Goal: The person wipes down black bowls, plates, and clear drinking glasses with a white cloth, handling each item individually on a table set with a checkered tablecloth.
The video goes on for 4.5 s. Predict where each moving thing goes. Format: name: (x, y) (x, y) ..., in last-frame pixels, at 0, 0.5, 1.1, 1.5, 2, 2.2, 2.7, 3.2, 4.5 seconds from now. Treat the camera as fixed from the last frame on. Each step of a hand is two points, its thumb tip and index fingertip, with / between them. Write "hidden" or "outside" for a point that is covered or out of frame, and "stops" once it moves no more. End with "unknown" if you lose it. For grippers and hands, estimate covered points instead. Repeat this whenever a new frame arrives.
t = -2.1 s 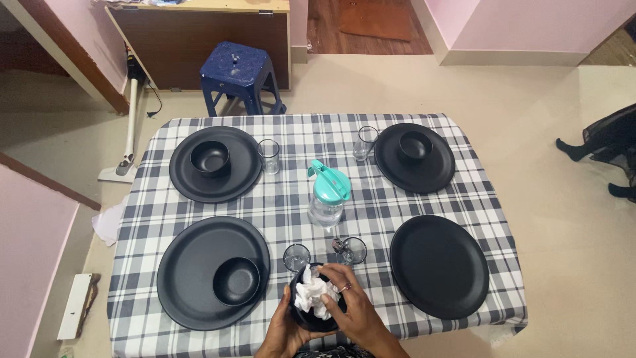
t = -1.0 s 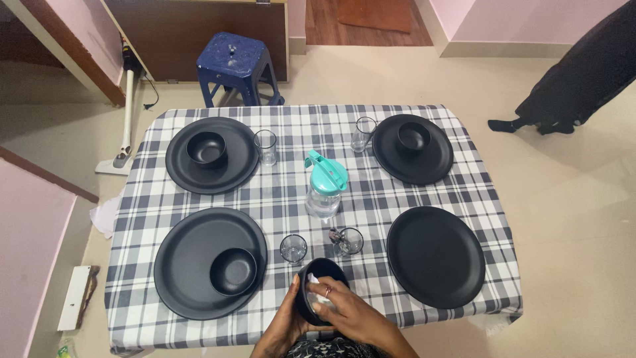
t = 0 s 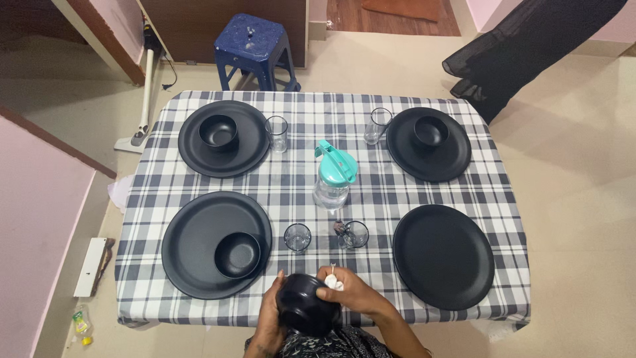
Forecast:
black bowl: (307, 304) (303, 289) (295, 302) (293, 298) (297, 301) (293, 294) (305, 292) (311, 300) (384, 282)
white cloth: (334, 282) (311, 256) (290, 271) (295, 261) (321, 277) (300, 277) (316, 281) (313, 290) (384, 285)
left hand: (277, 273)/(298, 278) (278, 277)/(296, 280) (284, 284)/(292, 285) (278, 284)/(288, 288) (268, 272)/(301, 278) (273, 270)/(299, 272) (281, 274)/(302, 274) (284, 275)/(307, 279) (322, 270)/(324, 270)
right hand: (316, 287)/(315, 285) (302, 260)/(294, 252) (291, 273)/(283, 262) (297, 270)/(287, 266) (304, 281)/(308, 283) (298, 295)/(297, 269) (302, 305)/(304, 282) (309, 306)/(307, 291) (379, 302)/(380, 280)

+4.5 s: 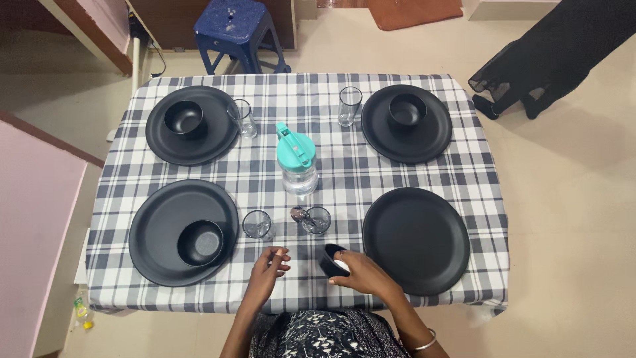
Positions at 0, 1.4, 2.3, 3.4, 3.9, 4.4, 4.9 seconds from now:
black bowl: (334, 262) (344, 198) stops
clear drinking glass: (257, 225) (251, 238) (245, 283) (251, 253) (268, 258) (265, 220) (260, 219)
white cloth: (342, 265) (273, 248) (257, 256) (267, 268) (258, 279) (251, 241) (257, 243)
left hand: (279, 251)/(285, 251) (242, 240)/(238, 236) (245, 234)/(269, 240) (206, 227)/(229, 222) (237, 246)/(251, 239) (236, 251)/(233, 246) (218, 248)/(210, 239)
right hand: (334, 282)/(339, 260) (261, 259)/(272, 240) (260, 254)/(266, 244) (270, 270)/(257, 253) (260, 307)/(251, 263) (263, 242)/(253, 232) (261, 248)/(254, 230)

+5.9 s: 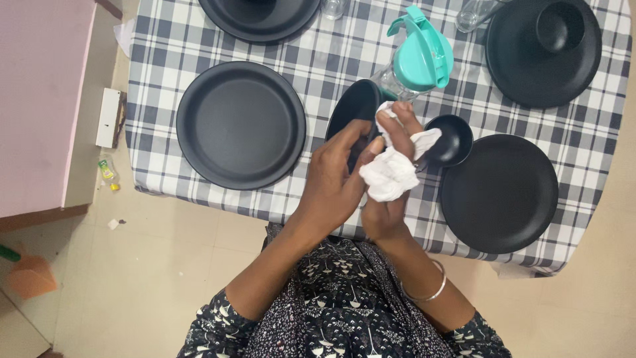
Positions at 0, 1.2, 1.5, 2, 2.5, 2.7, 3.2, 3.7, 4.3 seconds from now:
black bowl: (353, 119) (342, 205) (331, 203) (346, 210) (347, 212) (347, 214) (331, 208) (300, 199) (280, 201)
white cloth: (392, 167) (385, 195) (347, 211) (368, 222) (352, 231) (349, 236) (351, 234) (300, 238) (265, 226)
left hand: (381, 146)/(377, 136) (312, 172)/(349, 181) (307, 172)/(340, 181) (323, 176)/(346, 183) (329, 182)/(349, 181) (327, 181)/(348, 184) (304, 178)/(334, 190) (268, 168)/(295, 178) (250, 167)/(279, 192)
right hand: (378, 161)/(389, 111) (375, 207)/(392, 179) (355, 249)/(352, 199) (367, 238)/(358, 225) (353, 238)/(352, 217) (344, 246)/(341, 222) (331, 251)/(334, 230) (279, 245)/(295, 231) (240, 242)/(257, 219)

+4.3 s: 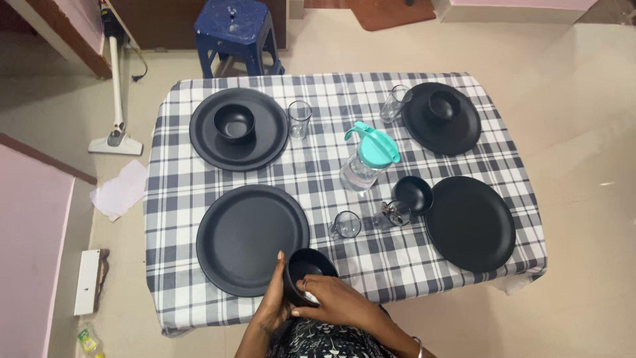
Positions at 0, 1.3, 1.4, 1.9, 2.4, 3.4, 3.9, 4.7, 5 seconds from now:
black bowl: (309, 276) (280, 237) stops
clear drinking glass: (345, 225) (344, 225) (345, 226) (352, 229) (352, 256) (381, 267) (360, 252) (376, 264) (373, 243)
white cloth: (310, 296) (356, 224) (355, 224) (362, 232) (392, 235) (396, 229) (381, 241) (402, 237) (426, 213)
left hand: (276, 255)/(302, 272) (252, 252)/(264, 253) (255, 253)/(266, 255) (273, 255)/(283, 255) (349, 243)/(355, 241) (369, 247)/(377, 252) (328, 240)/(340, 231) (360, 264)/(354, 253) (364, 239)/(371, 234)
right hand: (296, 316)/(300, 293) (345, 224)/(354, 218) (344, 224)/(354, 218) (346, 247)/(357, 234) (387, 231)/(378, 222) (405, 227)/(400, 214) (384, 259)/(371, 250) (394, 246)/(384, 246) (422, 211)/(407, 203)

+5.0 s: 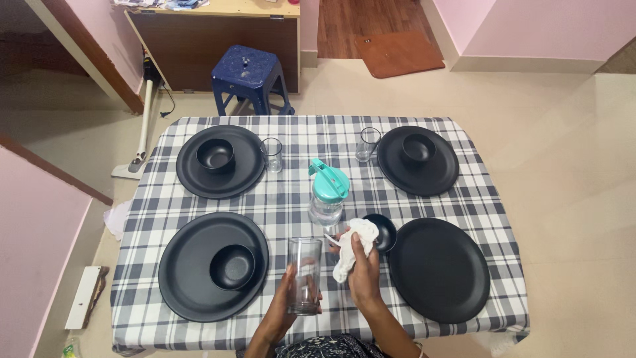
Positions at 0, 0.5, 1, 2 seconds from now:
black bowl: (233, 267) (233, 267) (233, 267) (268, 288)
clear drinking glass: (304, 275) (319, 298) (280, 247) (291, 224)
white cloth: (355, 246) (338, 241) (291, 232) (311, 281)
left hand: (291, 270)/(311, 267) (299, 285)/(319, 282) (228, 284)/(252, 282) (256, 280)/(261, 281)
right hand: (347, 243)/(340, 236) (343, 242)/(336, 239) (287, 251)/(291, 229) (310, 291)/(309, 268)

